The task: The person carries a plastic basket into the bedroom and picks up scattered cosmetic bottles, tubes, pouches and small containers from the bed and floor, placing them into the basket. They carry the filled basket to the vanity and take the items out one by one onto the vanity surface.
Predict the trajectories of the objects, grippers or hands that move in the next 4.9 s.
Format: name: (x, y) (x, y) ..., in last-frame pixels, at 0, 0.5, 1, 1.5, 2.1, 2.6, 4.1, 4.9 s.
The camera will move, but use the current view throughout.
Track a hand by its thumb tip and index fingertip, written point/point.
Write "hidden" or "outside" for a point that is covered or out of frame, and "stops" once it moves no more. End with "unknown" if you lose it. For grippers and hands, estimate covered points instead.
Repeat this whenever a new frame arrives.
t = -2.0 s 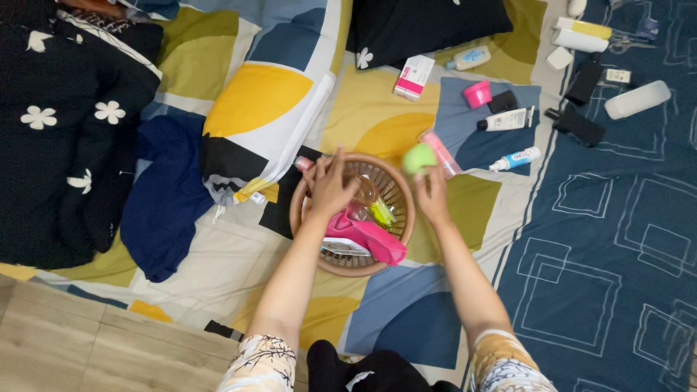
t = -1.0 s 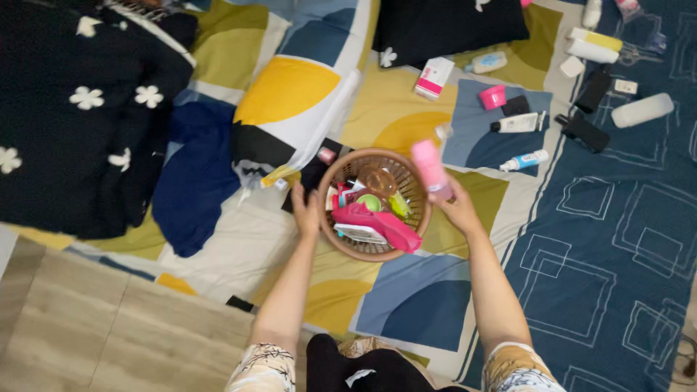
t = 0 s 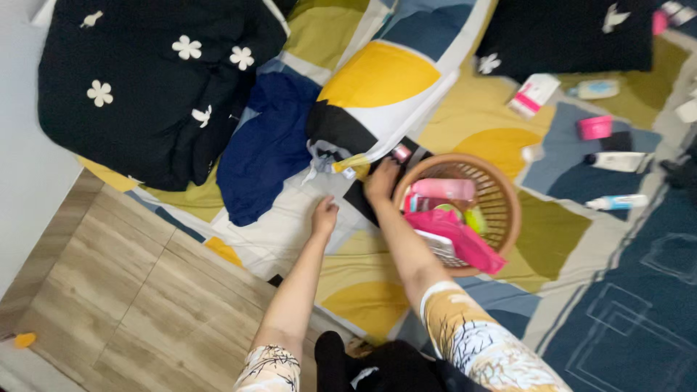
round brown plastic basket: (455, 215) (455, 215) (455, 215) (455, 215) (455, 219) (525, 347) outside outside
round green-lidded jar: (448, 213) (448, 213) (448, 213) (448, 213) (441, 217) (489, 320) outside outside
tall pink bottle: (443, 189) (443, 189) (443, 189) (443, 189) (448, 184) (519, 288) outside outside
small bottle with shiny pink cap: (401, 152) (405, 150) (434, 162) (469, 175) (464, 221) (511, 330) outside outside
small white spray bottle: hidden (351, 187) (350, 175) (345, 187) (441, 200) (480, 295) outside outside
bright pink pouch: (457, 237) (457, 237) (457, 237) (457, 237) (468, 246) outside hidden outside
left hand: (340, 199)/(336, 187) (359, 190)/(355, 172) (360, 180)/(347, 160) (355, 199)/(349, 199) (420, 203)/(423, 191) (452, 336)/(446, 309) outside outside
right hand: (370, 160)/(391, 135) (391, 138)/(411, 123) (356, 182)/(366, 171) (458, 183)/(475, 159) (471, 233)/(472, 234) (541, 377)/(536, 337) outside outside

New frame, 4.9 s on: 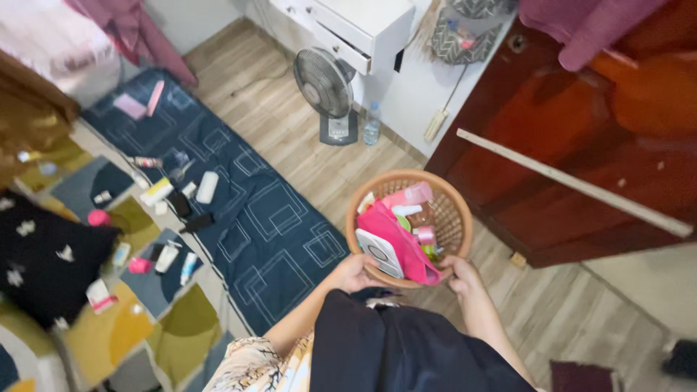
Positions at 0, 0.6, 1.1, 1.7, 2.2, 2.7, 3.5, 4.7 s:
round brown plastic basket: (409, 228) (369, 160) (322, 126) (241, 102) (187, 128) (179, 164) (248, 150) (243, 215)
round green-lidded jar: (402, 223) (361, 162) (313, 127) (232, 108) (184, 132) (177, 167) hidden (239, 211)
tall pink bottle: (406, 197) (353, 133) (304, 103) (216, 88) (159, 135) (160, 187) (247, 170) (237, 233)
small bottle with shiny pink cap: (425, 234) (387, 161) (336, 124) (253, 96) (190, 115) (171, 152) (231, 147) (230, 205)
small white spray bottle: (406, 210) (358, 147) (310, 115) (225, 98) (171, 133) (167, 174) (243, 158) (236, 220)
frosted white flat bottle: (207, 187) (207, 187) (207, 187) (207, 187) (207, 187) (207, 187) (207, 187) (178, 204)
bright pink pouch: (399, 242) (368, 173) (319, 133) (242, 107) (194, 120) (182, 146) (244, 136) (242, 200)
left hand: (377, 262)/(381, 257) (357, 208)/(351, 204) (320, 167)/(314, 166) (255, 137)/(253, 139) (226, 141)/(225, 146) (216, 154)/(216, 159) (253, 126)/(257, 129) (254, 194)/(259, 205)
right hand: (436, 256)/(437, 252) (413, 177)/(409, 165) (359, 130)/(355, 123) (280, 95)/(273, 89) (207, 98)/(195, 100) (162, 131)/(168, 141) (150, 173)/(151, 181) (192, 207)/(168, 218)

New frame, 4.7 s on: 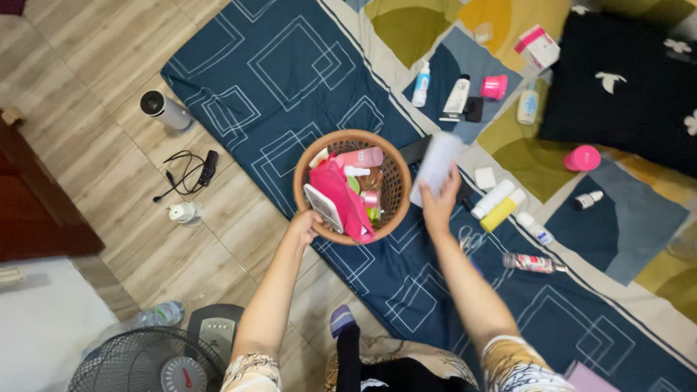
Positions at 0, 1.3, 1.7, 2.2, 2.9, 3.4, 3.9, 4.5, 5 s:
tall pink bottle: (359, 158) (384, 156) stops
frosted white flat bottle: (435, 168) (368, 164) stops
black rectangular perfume bottle: (463, 192) (463, 192) (454, 176) (445, 178) (381, 169) (378, 178) stops
yellow and white bottle: (502, 210) (502, 210) (502, 210) (502, 210) (502, 210) (508, 208) (500, 202) (393, 162) (398, 167)
left hand: (327, 213)/(325, 199) (420, 178)/(424, 155) (407, 197)/(405, 177) (405, 195)/(404, 170) (406, 183)/(399, 165) (424, 205)/(420, 179) (414, 205)/(416, 178) (407, 194)/(402, 178) (455, 184)/(458, 170)
right hand: (417, 175)/(452, 151) (408, 177)/(410, 162) (439, 188)/(468, 161) (425, 178)/(426, 183) (417, 186)/(420, 178) (488, 208)/(505, 204) (471, 199)/(483, 198) (410, 198)/(403, 182) (456, 199)/(475, 182)

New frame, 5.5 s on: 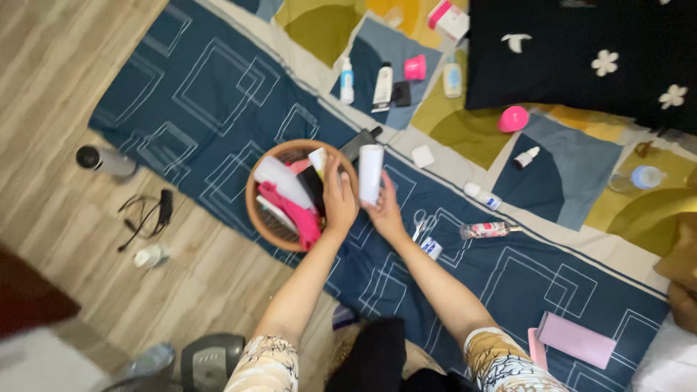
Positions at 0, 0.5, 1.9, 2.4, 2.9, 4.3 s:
black rectangular perfume bottle: (358, 143) (358, 143) (358, 143) (358, 143) (358, 143) (318, 187)
yellow and white bottle: (320, 164) (320, 164) (320, 164) (320, 164) (335, 178) (333, 167)
floral patterned perfume bottle: (488, 230) (488, 230) (329, 188) (307, 211) stops
left hand: (345, 170)/(338, 153) (329, 203)/(308, 179) (320, 182)/(307, 164) (287, 211)/(245, 207) (272, 219)/(241, 217) (272, 203)/(247, 192)
right hand: (359, 198)/(384, 162) (346, 213)/(346, 200) (319, 200)/(329, 167) (322, 197)/(333, 177) (358, 179)/(354, 187) (314, 203)/(326, 168)

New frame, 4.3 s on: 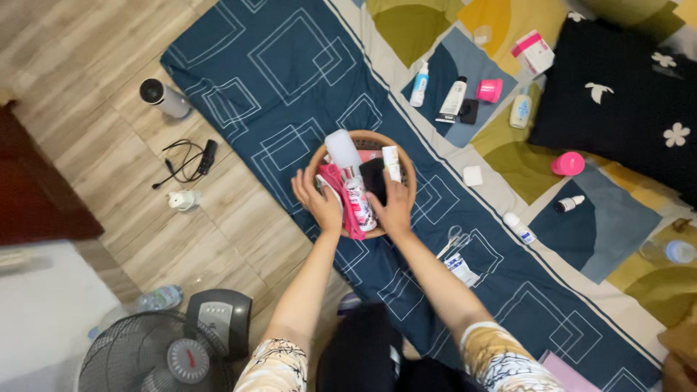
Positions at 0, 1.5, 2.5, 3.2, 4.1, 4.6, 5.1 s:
round brown plastic basket: (362, 184) (273, 348) outside outside outside outside outside
tall pink bottle: (369, 156) (218, 302) hidden outside outside outside outside
frosted white flat bottle: (343, 152) (156, 348) outside outside outside outside outside
black rectangular perfume bottle: (374, 180) (303, 359) outside outside hidden hidden outside
yellow and white bottle: (392, 164) (301, 287) outside outside outside outside outside
white cylindrical bottle: hidden (280, 375) outside outside outside outside outside
floral patterned perfume bottle: (358, 199) outside outside outside outside outside outside
bright pink pouch: (342, 201) outside outside outside outside outside outside
left hand: (324, 183)/(305, 166) outside outside outside outside outside outside
right hand: (364, 193)/(386, 163) (364, 295)/(348, 268) outside outside unknown

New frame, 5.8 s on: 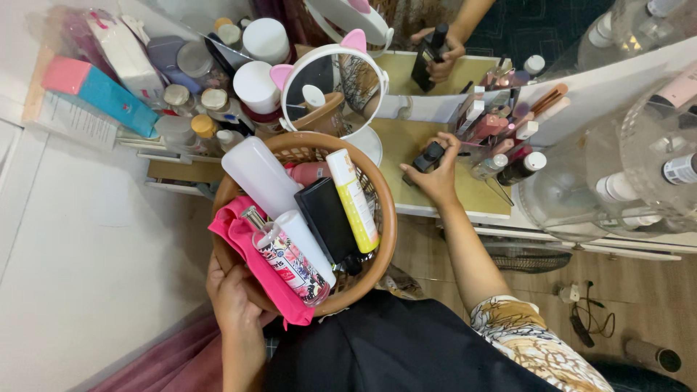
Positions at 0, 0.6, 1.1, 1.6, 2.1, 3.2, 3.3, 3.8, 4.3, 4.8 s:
round brown plastic basket: (304, 223) (308, 221) (323, 211) (333, 205) (330, 211) (326, 213) stops
tall pink bottle: (309, 172) (313, 171) (326, 162) (337, 160) (337, 162) (332, 164) (331, 164) (322, 165) (338, 165) (336, 164)
frosted white flat bottle: (261, 176) (266, 175) (279, 165) (290, 158) (291, 162) (285, 165) stops
black rectangular perfume bottle: (328, 222) (332, 220) (346, 210) (355, 207) (355, 211) (350, 213) (349, 213) (333, 232) (460, 122) (466, 150)
black rectangular perfume bottle: (426, 161) (424, 141) (403, 149) (418, 139) (434, 123) (396, 131) stops
yellow and white bottle: (352, 200) (357, 197) (369, 186) (379, 184) (380, 188) (376, 191) (374, 190) (379, 214) (364, 216) (363, 216)
white cylindrical bottle: (306, 245) (310, 242) (324, 225) (333, 219) (331, 224) (327, 228) stops
floral patterned perfume bottle: (290, 261) (295, 259) (314, 244) (326, 238) (325, 245) (319, 248) (318, 247) (315, 245) stops
bright pink pouch: (259, 260) (265, 260) (287, 249) (302, 239) (298, 247) (293, 250) (291, 249) (289, 248) (286, 249) (283, 250)
left hand: (247, 265)/(230, 229) (252, 265)/(235, 231) (265, 256)/(248, 225) (273, 249)/(255, 219) (271, 251)/(256, 224) (268, 257)/(250, 229) (267, 257)/(249, 227) stops
right hand: (404, 166)/(439, 135) (425, 148)/(443, 129) (415, 134)/(468, 122) (432, 121)/(476, 112) (440, 112)/(484, 106) (456, 127)/(472, 115) (410, 163)/(409, 145) (351, 235)/(307, 211) (491, 140)/(496, 112) (462, 162)/(462, 142)

